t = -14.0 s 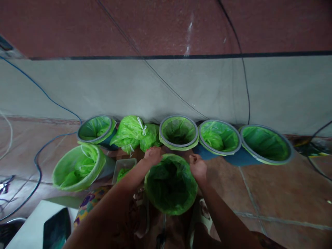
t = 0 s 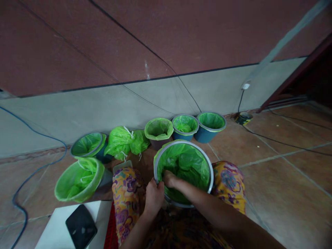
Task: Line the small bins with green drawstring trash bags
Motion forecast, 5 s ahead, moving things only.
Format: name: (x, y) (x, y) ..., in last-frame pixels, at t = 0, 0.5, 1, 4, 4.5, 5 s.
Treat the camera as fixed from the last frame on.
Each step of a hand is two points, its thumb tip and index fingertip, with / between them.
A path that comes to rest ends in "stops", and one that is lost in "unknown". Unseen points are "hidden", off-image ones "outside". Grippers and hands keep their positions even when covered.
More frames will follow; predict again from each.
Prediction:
small blue bin: (184, 176) (179, 173) (176, 171) (161, 176) stops
green trash bag liner: (184, 172) (179, 170) (176, 168) (160, 172) (156, 175) (157, 175)
gray plastic bin rim ring: (185, 174) (179, 171) (176, 169) (159, 173) (155, 176) (155, 176)
left hand: (160, 183)/(162, 185) (157, 181)/(160, 184) (155, 180)/(157, 182) (170, 189)/(172, 186) (171, 175)/(169, 174) (169, 171)/(169, 172)

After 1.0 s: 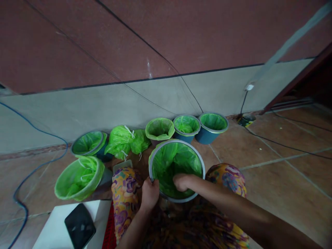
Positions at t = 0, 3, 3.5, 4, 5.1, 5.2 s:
small blue bin: (177, 173) (162, 177) (160, 179) stops
green trash bag liner: (177, 169) (160, 173) (156, 176) stops
gray plastic bin rim ring: (177, 171) (159, 174) (155, 177) stops
left hand: (155, 181)/(157, 184) (170, 191)/(172, 187) (171, 176)/(169, 175) (170, 172)/(169, 174) unknown
right hand: (180, 189)/(178, 190) (172, 165)/(173, 165) (171, 173)/(170, 172) (171, 172)/(170, 172) (170, 169)/(171, 170) (170, 166)/(170, 170)

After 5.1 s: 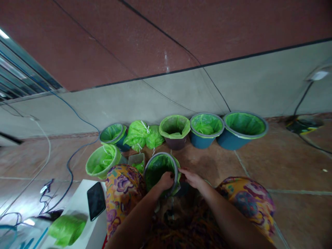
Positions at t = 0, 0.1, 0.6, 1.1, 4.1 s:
small blue bin: (165, 177) (165, 177) (165, 178) (166, 178) (177, 182)
green trash bag liner: (162, 173) (162, 173) (163, 175) (164, 175) (178, 188)
gray plastic bin rim ring: (161, 174) (161, 174) (162, 175) (163, 176) (178, 187)
right hand: (177, 169)/(178, 171) (178, 166)/(178, 170) (176, 171)/(179, 172) (176, 177)/(176, 175) (187, 170)/(186, 169)

